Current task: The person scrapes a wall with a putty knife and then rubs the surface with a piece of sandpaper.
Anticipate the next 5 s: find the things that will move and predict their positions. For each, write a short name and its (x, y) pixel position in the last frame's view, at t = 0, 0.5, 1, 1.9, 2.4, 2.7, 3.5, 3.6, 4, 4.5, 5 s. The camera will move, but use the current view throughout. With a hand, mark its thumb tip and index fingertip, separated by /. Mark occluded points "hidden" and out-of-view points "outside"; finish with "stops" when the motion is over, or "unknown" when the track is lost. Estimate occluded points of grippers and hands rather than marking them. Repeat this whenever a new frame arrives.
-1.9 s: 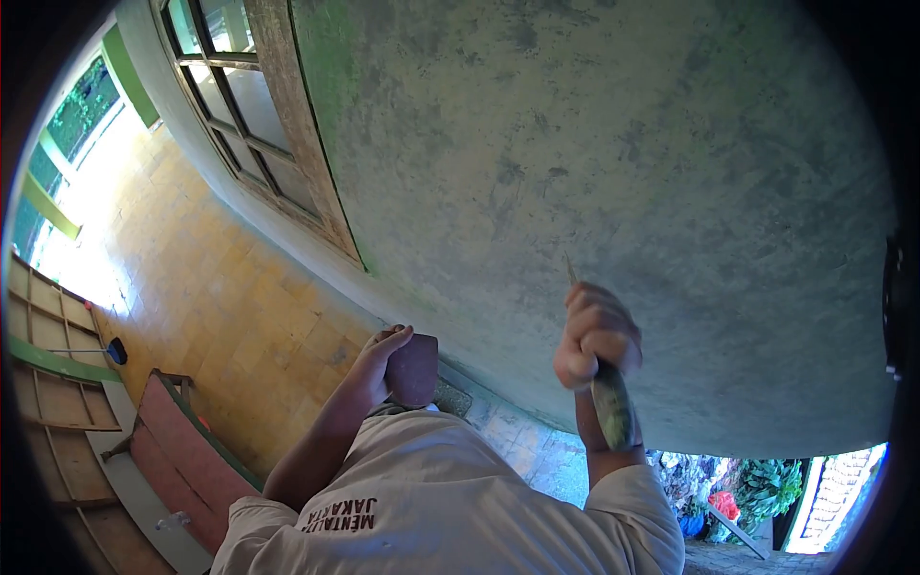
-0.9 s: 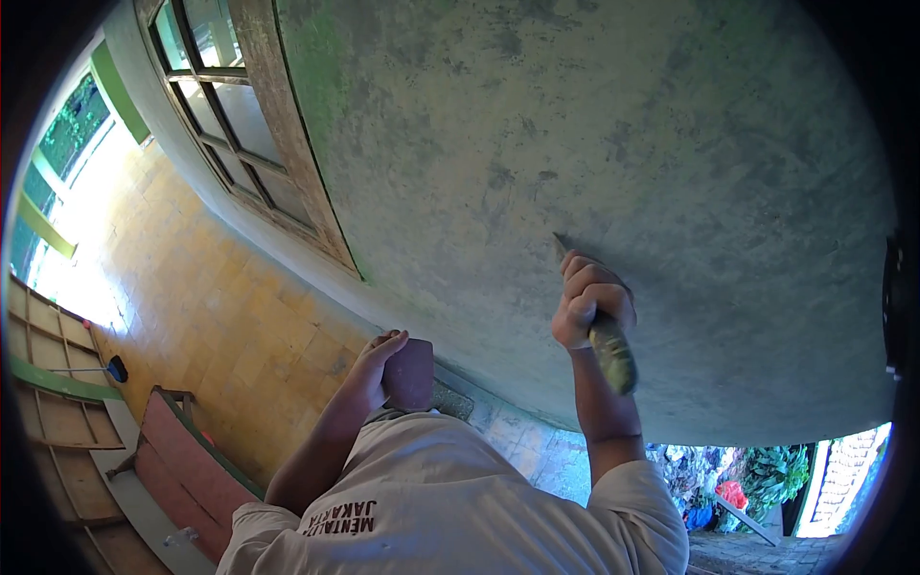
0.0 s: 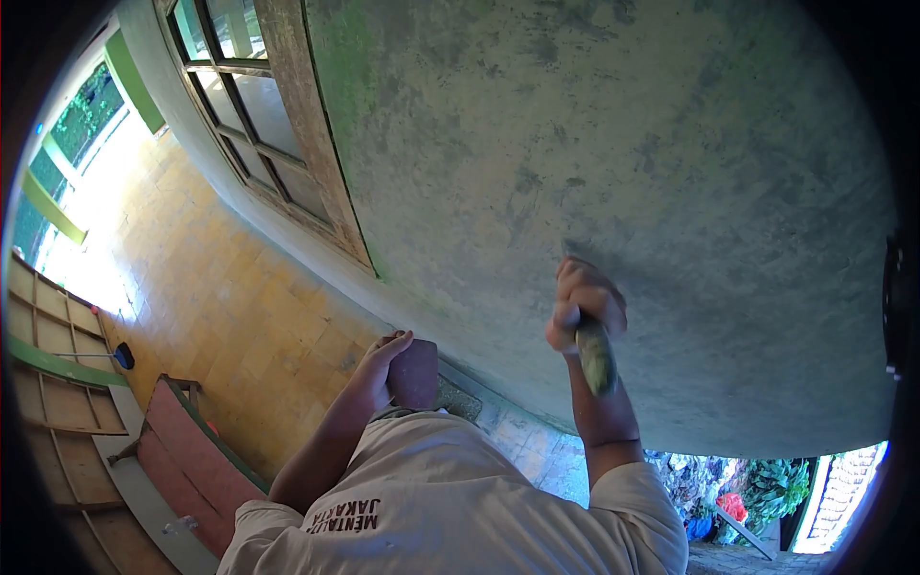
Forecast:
putty knife with green handle: (586, 319) (579, 302) (563, 339) (526, 344) (504, 366) (488, 353) (512, 316) (510, 320) (526, 302) (529, 301) (517, 315)
reddish-brown sandpaper piece: (414, 374) (416, 375) (407, 374) (428, 324) (457, 348) (436, 368) (449, 378) (450, 376) (463, 360) (463, 360) (452, 371)
left hand: (411, 330)/(410, 341) (412, 333)/(410, 345) (407, 335)/(409, 344) (446, 290)/(446, 301) (475, 326)/(464, 325) (464, 360)/(472, 355) (475, 339)/(480, 356) (471, 352)/(477, 359) (484, 352)/(488, 346) (486, 358)/(488, 350) (477, 369)/(475, 361)
right hand: (573, 305)/(580, 308) (551, 283)/(561, 296) (542, 330)/(553, 322) (519, 364)/(540, 343) (505, 360)/(503, 348) (503, 337)/(504, 326) (545, 289)/(525, 296) (542, 289)/(519, 299) (556, 271)/(530, 287) (559, 272)/(529, 290) (548, 284)/(519, 302)

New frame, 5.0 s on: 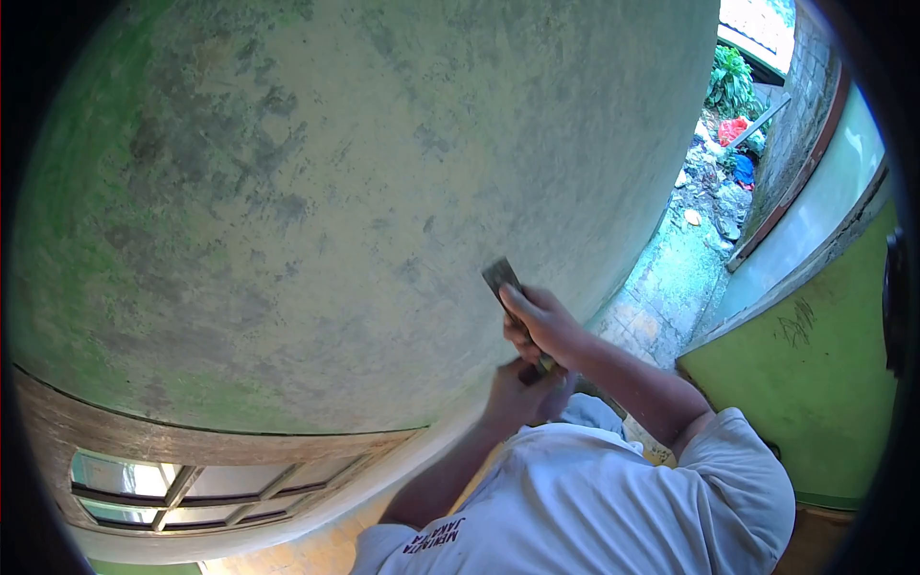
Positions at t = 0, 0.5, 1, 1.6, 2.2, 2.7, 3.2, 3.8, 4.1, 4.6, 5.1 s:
putty knife with green handle: (523, 319) (530, 330) (525, 324) (517, 282) (533, 318) (516, 286) (514, 278) (519, 326) (522, 322) (526, 331) (506, 297)
reddish-brown sandpaper piece: (553, 394) (560, 403) (556, 400) (546, 374) (564, 399) (550, 371) (546, 369) (554, 403) (549, 399) (557, 406) (542, 381)
left hand: (561, 370)/(550, 369) (565, 378)/(558, 373) (562, 369)/(553, 369) (557, 347)/(549, 342) (574, 366)/(564, 362) (559, 341)/(551, 342) (559, 339)/(546, 337) (560, 378)/(549, 376) (562, 378)/(551, 374) (561, 382)/(553, 378) (550, 349)/(542, 350)
right hand: (506, 284)/(513, 315) (510, 292)/(519, 324) (503, 292)/(514, 323) (499, 245)/(505, 283) (511, 278)/(520, 310) (494, 251)/(504, 286) (493, 239)/(501, 277) (493, 295)/(507, 326) (502, 292)/(511, 325) (495, 296)/(509, 327) (481, 267)/(494, 300)

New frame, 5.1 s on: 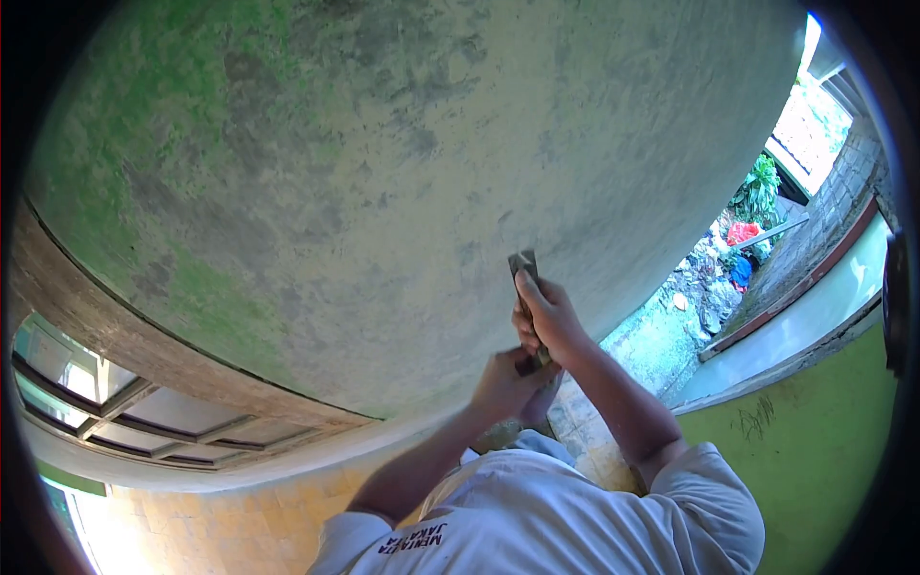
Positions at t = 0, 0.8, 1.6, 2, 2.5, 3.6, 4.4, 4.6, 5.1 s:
right hand: (523, 274)/(523, 308) (530, 291)/(532, 325) (525, 270)/(526, 305) (525, 279)/(528, 313) (537, 280)/(538, 314) (529, 282)/(530, 301) (532, 282)/(534, 303) (530, 286)/(533, 306) (528, 272)/(530, 293)

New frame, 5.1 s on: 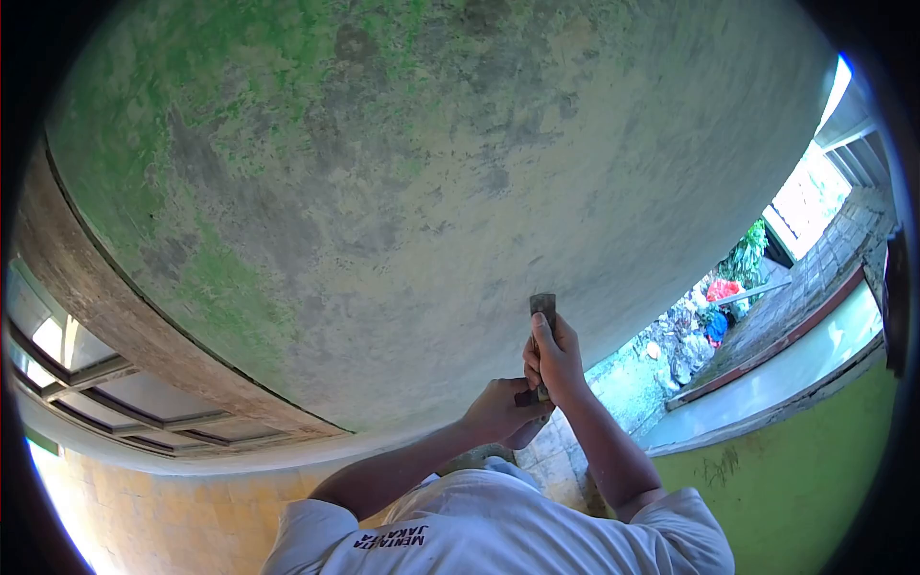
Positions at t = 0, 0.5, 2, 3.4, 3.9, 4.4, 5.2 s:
reddish-brown sandpaper piece: (525, 427) (528, 439) (526, 440) (538, 434) (544, 432) (546, 432) (542, 418)

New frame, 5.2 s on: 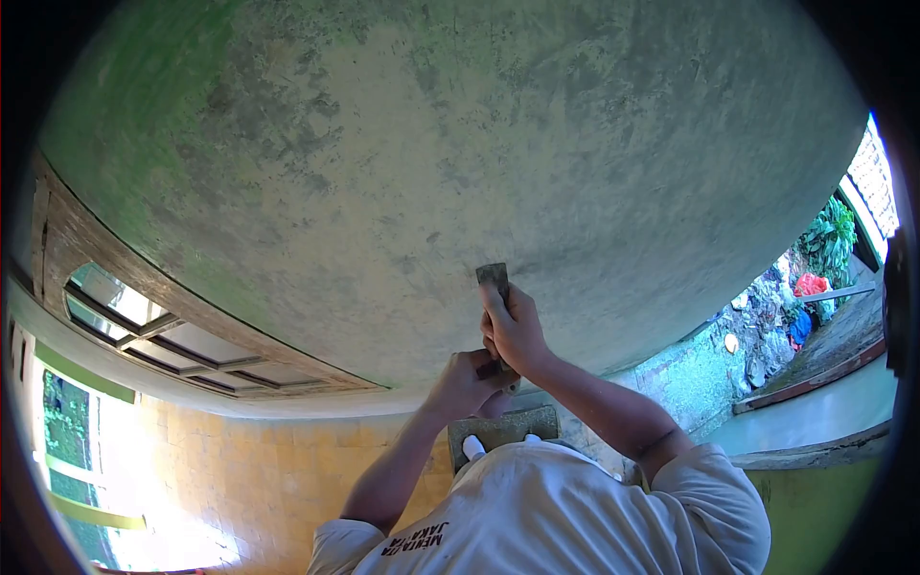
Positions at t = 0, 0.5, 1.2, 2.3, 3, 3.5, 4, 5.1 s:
putty knife with green handle: (500, 325) (499, 327) (508, 325) (502, 362) (523, 345) (497, 253) (374, 175) (353, 167)
reddish-brown sandpaper piece: (493, 400) (493, 406) (501, 406) (486, 443) (450, 442) (416, 422) hidden hidden
left hand: (513, 377)/(507, 371) (515, 384)/(508, 379) (518, 380)/(515, 371) (505, 405)/(508, 394) (444, 421)/(456, 388) (399, 424)/(396, 407) unknown
right hand: (487, 286)/(491, 310) (486, 291)/(489, 315) (497, 278)/(498, 302) (523, 406)/(493, 396) (525, 358)/(505, 334) (515, 267)/(549, 182) (477, 82)/(422, 127) (373, 104)/(403, 149)

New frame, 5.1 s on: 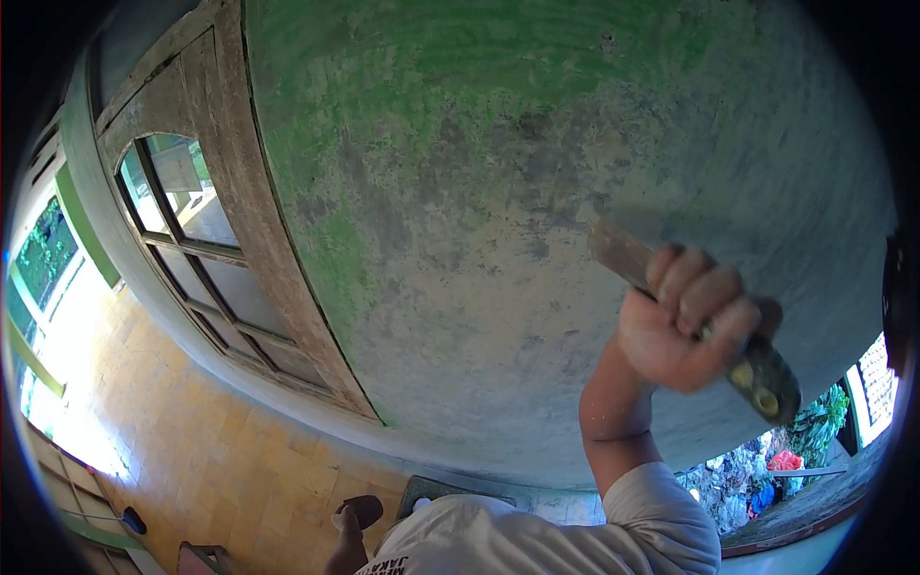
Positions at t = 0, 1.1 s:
putty knife with green handle: (693, 312) (716, 327)
right hand: (747, 310)/(721, 322) (772, 322)/(733, 350)

